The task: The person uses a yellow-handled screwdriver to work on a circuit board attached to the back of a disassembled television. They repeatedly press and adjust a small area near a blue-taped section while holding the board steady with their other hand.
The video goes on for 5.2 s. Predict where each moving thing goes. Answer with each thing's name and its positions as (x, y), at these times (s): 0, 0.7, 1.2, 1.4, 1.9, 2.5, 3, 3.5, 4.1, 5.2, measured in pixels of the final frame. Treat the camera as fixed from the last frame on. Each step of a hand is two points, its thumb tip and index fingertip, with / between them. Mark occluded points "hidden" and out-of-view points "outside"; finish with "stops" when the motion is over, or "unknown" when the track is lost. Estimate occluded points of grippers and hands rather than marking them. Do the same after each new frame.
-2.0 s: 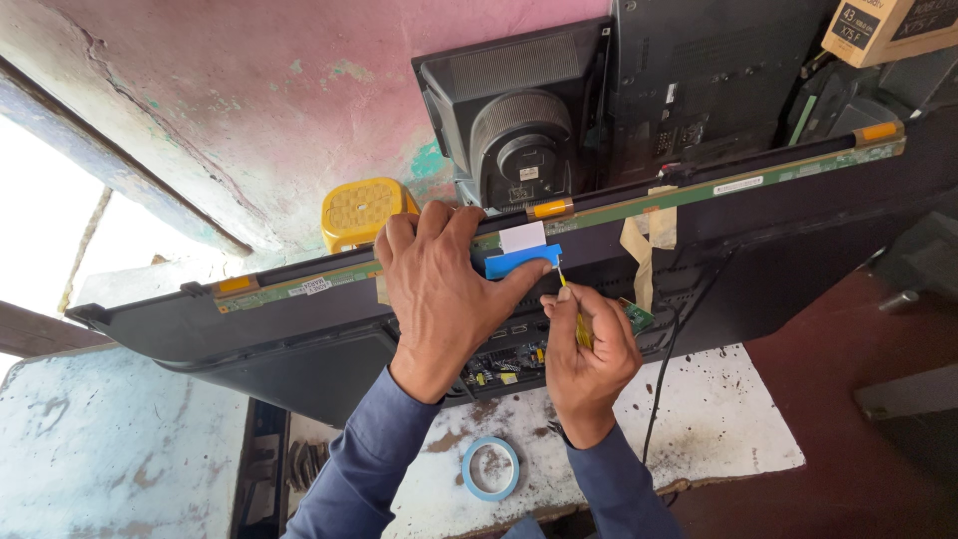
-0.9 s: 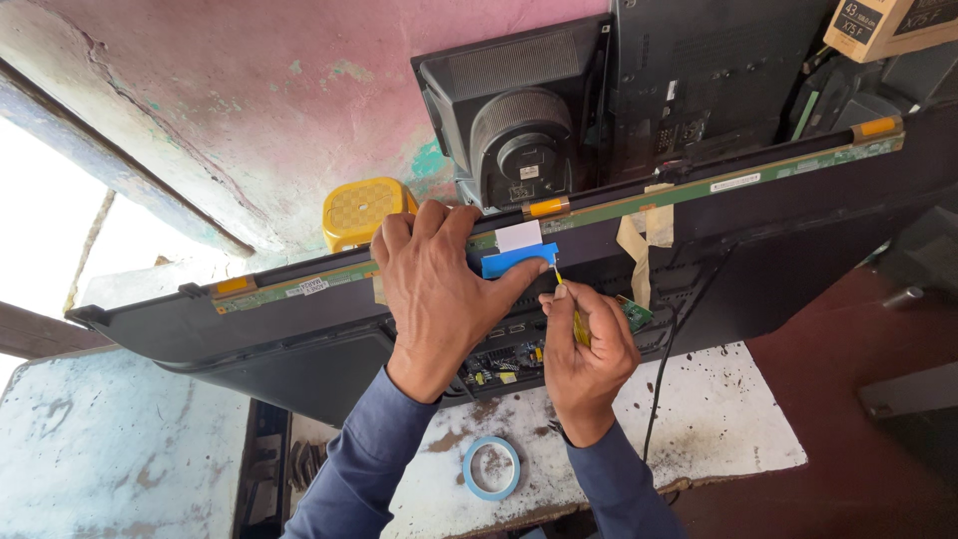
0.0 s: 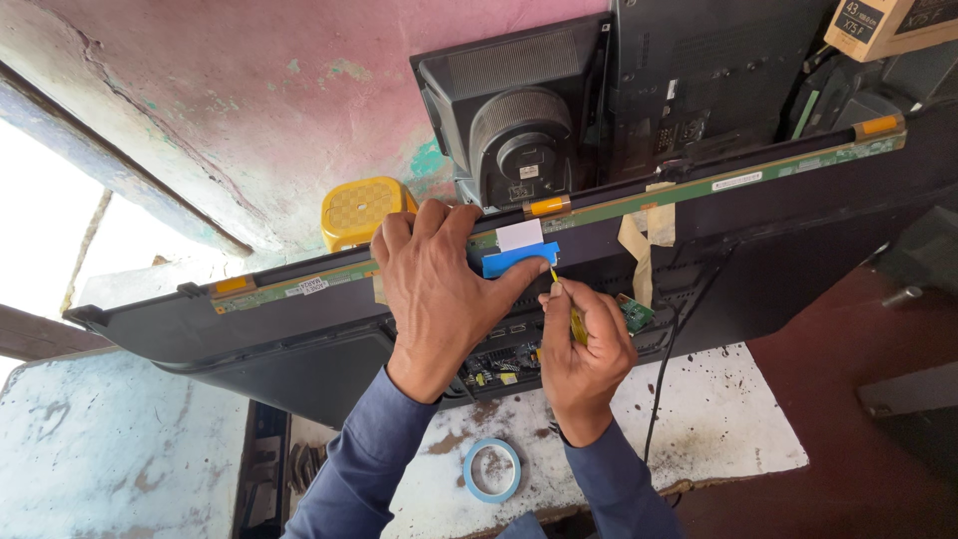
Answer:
yellow-handled screwdriver: (575, 314) (576, 315) (575, 313) (575, 315) (577, 315) (573, 313) (575, 313) (700, 266) (627, 186) (616, 186)
left hand: (540, 265)/(477, 216) (538, 263)/(477, 214) (538, 263)/(477, 214) (537, 265)/(476, 216) (534, 264)/(476, 213) (534, 267)/(474, 216) (534, 266)/(474, 222) (530, 269)/(472, 227) (529, 285)/(473, 220) (555, 262)/(546, 262)
right hand: (557, 290)/(560, 280) (560, 292)/(562, 280) (556, 290)/(561, 277) (556, 289)/(561, 276) (562, 292)/(566, 282) (560, 289)/(559, 277) (559, 291)/(559, 280) (646, 236)/(664, 217) (594, 247)/(581, 192) (588, 242)/(589, 208)

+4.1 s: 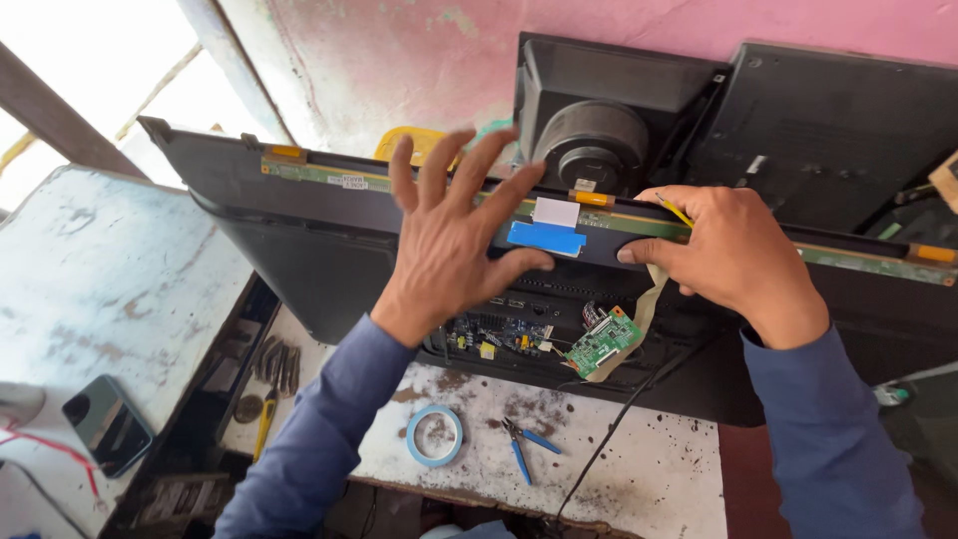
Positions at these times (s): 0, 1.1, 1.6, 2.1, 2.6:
left hand: (549, 262)/(524, 179) (582, 255)/(573, 251) (570, 256)/(567, 249) (566, 253)/(561, 248) (560, 256)/(554, 254)
right hand: (623, 258)/(634, 204) (620, 251)/(635, 222) stops

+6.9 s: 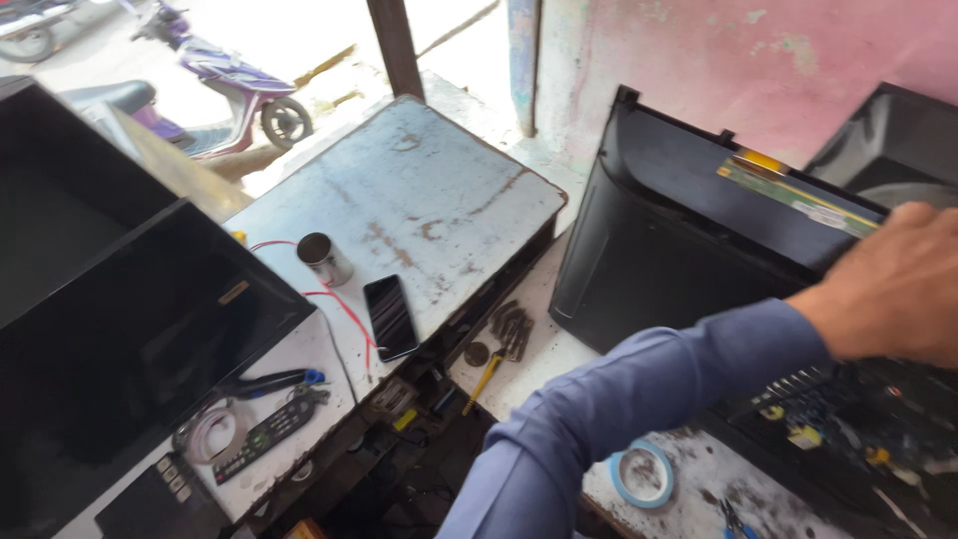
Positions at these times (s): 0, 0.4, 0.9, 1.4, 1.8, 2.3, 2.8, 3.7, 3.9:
right hand: (840, 326)/(851, 305) outside outside outside outside outside outside outside outside

